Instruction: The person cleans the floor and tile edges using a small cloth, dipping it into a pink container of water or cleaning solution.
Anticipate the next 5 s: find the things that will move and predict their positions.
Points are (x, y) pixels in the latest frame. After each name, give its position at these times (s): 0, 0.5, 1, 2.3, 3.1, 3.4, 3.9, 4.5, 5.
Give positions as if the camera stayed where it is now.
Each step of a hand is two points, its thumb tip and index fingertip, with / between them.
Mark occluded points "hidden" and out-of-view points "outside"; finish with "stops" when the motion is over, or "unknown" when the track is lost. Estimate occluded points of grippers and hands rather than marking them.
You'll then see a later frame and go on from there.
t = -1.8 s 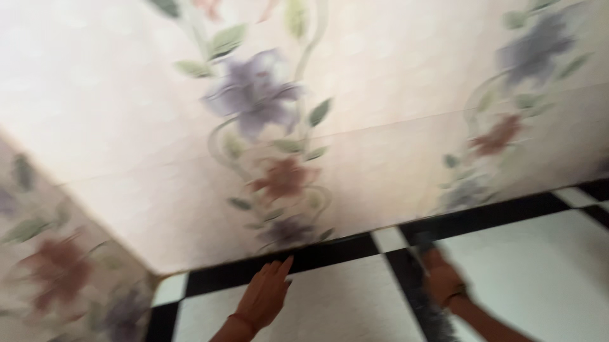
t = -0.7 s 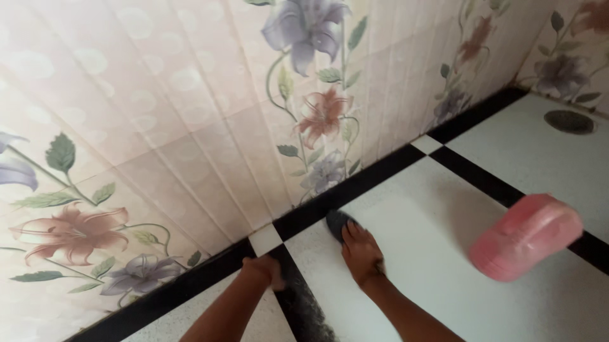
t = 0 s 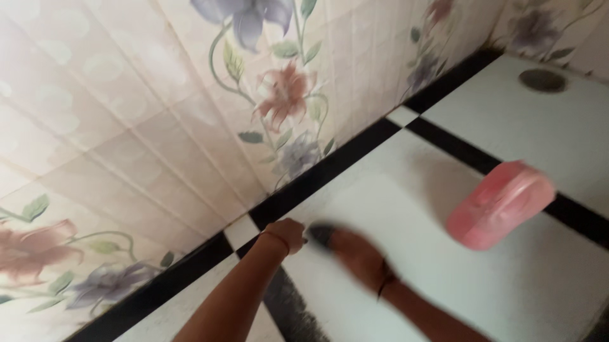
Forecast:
dark oval scrub brush: (325, 237) (281, 326) (370, 188) (365, 228) (393, 177) (390, 182) (390, 167) (399, 143) (363, 180)
left hand: (302, 241)/(300, 234) (269, 218)/(275, 205) (281, 222)/(279, 214) (310, 250)/(297, 227) (346, 192)/(348, 187) (346, 201)/(350, 190) (345, 192)/(345, 185) (378, 145)/(374, 146) (398, 112)/(401, 117)
right hand: (338, 251)/(334, 239) (289, 310)/(291, 306) (371, 208)/(375, 194) (370, 255)/(367, 227) (396, 194)/(398, 175) (396, 200)/(391, 179) (398, 183)/(392, 163) (402, 156)/(393, 142) (362, 184)/(359, 173)

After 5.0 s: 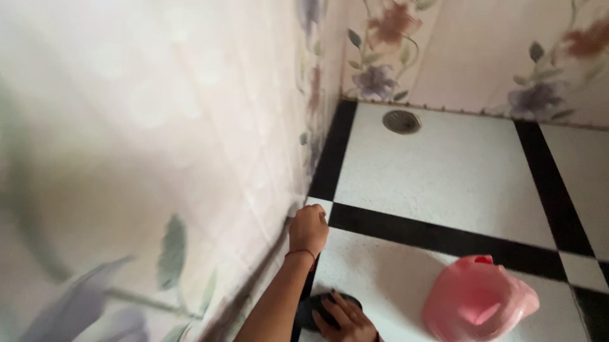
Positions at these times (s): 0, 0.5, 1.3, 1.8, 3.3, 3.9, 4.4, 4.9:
dark oval scrub brush: (324, 311) (326, 277) (355, 321) (372, 268) (450, 251) (455, 251) (467, 258) (479, 265)
pink plastic jug: (477, 299) (477, 299) (477, 299) (477, 299) (553, 318) (584, 283) (605, 269) outside
left hand: (320, 214)/(324, 216) (324, 204)/(322, 199) (349, 225)/(348, 220) (351, 228)/(349, 220) (447, 269)/(445, 245) (450, 270)/(455, 232) (481, 269)/(479, 246) (461, 276)/(479, 254)
right hand: (324, 314)/(316, 305) (322, 288)/(320, 277) (352, 329)/(349, 313) (365, 287)/(364, 268) outside (592, 256)/(585, 242) (491, 254)/(495, 245) outside

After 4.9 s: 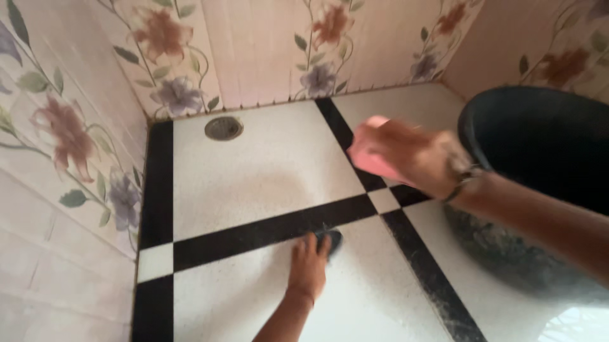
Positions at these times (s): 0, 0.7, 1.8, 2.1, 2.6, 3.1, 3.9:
dark oval scrub brush: (327, 242) (325, 242) (328, 240) (314, 251) (252, 276) (245, 266) (328, 241)
pink plastic jug: (383, 150) outside (505, 192) (447, 172) (315, 126) (295, 96) (590, 212)
left hand: (319, 259)/(324, 234) (325, 266)/(326, 236) (330, 261)/(328, 230) (317, 274)/(310, 244) (266, 296)/(251, 267) (260, 287)/(243, 258) (335, 261)/(327, 233)
right hand: (399, 165)/(365, 158) (584, 166)/(583, 160) (523, 187)/(529, 159) (457, 154)/(456, 113) (319, 204)/(269, 193) (314, 180)/(271, 190) (535, 193)/(526, 187)

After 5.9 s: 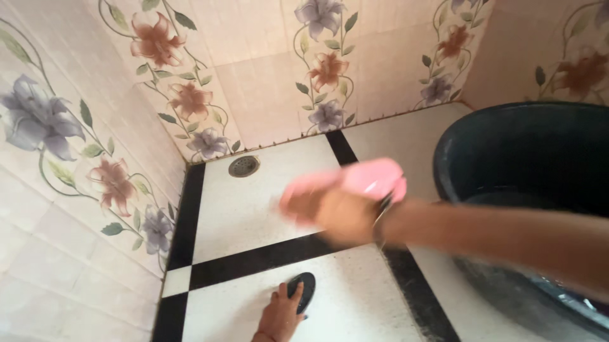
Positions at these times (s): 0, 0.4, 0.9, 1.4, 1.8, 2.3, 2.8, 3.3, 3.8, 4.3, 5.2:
dark oval scrub brush: (301, 292) (266, 294) (192, 330) (201, 337) (193, 318) (198, 311) (208, 323) (200, 319) (185, 298) (191, 294) (182, 290)
pink plastic jug: (347, 190) (295, 243) (271, 241) (269, 237) (257, 242) (243, 253) (270, 240) (246, 245) stops
left hand: (304, 316)/(299, 283) (275, 307)/(264, 288) (215, 336)/(189, 314) outside/(192, 323) (210, 331)/(187, 312) (216, 325)/(196, 304) (218, 336)/(211, 308) (209, 338)/(201, 309) (203, 308)/(189, 287) (208, 305)/(197, 284) (187, 293)/(179, 280)
right hand: (300, 217)/(287, 209) (264, 274)/(233, 267) (275, 217)/(267, 195) (279, 225)/(278, 200) (257, 227)/(250, 215) (179, 287)/(173, 282) (264, 209)/(257, 192) (260, 226)/(255, 207) (261, 226)/(257, 207) stops

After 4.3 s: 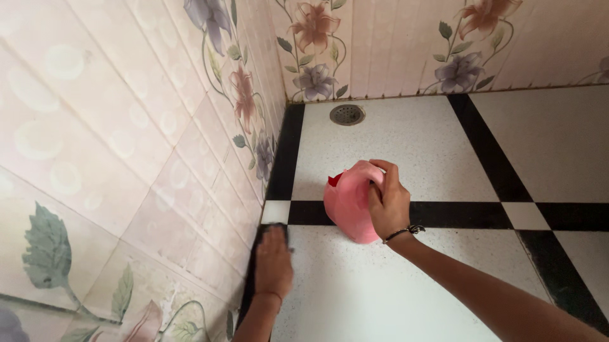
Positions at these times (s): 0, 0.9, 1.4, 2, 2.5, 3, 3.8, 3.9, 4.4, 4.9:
dark oval scrub brush: (273, 237) (263, 231) (273, 236) (270, 238) (272, 236) (260, 238) (300, 267) (278, 251) (287, 250) (262, 241)
left hand: (289, 252)/(280, 229) (269, 235)/(260, 220) (282, 248)/(274, 227) (284, 256)/(275, 231) (285, 255)/(281, 228) (280, 255)/(271, 230) (302, 292)/(305, 262) (287, 271)/(287, 242) (294, 273)/(294, 246) (281, 256)/(274, 233)

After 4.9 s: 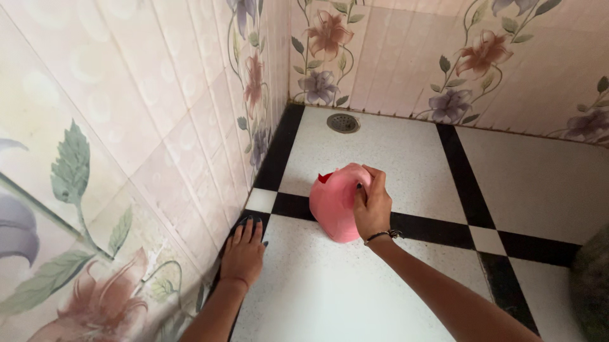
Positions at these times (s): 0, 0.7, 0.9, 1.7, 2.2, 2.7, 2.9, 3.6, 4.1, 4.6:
dark oval scrub brush: (247, 229) (267, 248) (244, 228) (263, 237) (273, 232) (281, 246) (243, 235) (245, 249) (241, 253) (246, 231)
pink plastic jug: (340, 202) (337, 202) (335, 204) (336, 204) (336, 204) (335, 205) (336, 205) (336, 203) (324, 205) (308, 189)
left hand: (263, 246)/(260, 223) (272, 271)/(273, 242) (262, 251)/(252, 226) (264, 258)/(268, 231) (278, 252)/(279, 229) (280, 270)/(286, 247) (256, 257)/(254, 233) (254, 274)/(253, 248) (250, 280)/(249, 253) (258, 256)/(254, 231)
right hand: (362, 189)/(366, 170) (360, 186)/(363, 168) (359, 188)/(362, 170) (360, 188)/(362, 171) (360, 187)/(363, 171) (361, 189)/(364, 173) (361, 189)/(364, 174) (356, 189)/(360, 172) (299, 202)/(289, 200) (283, 208)/(283, 200)

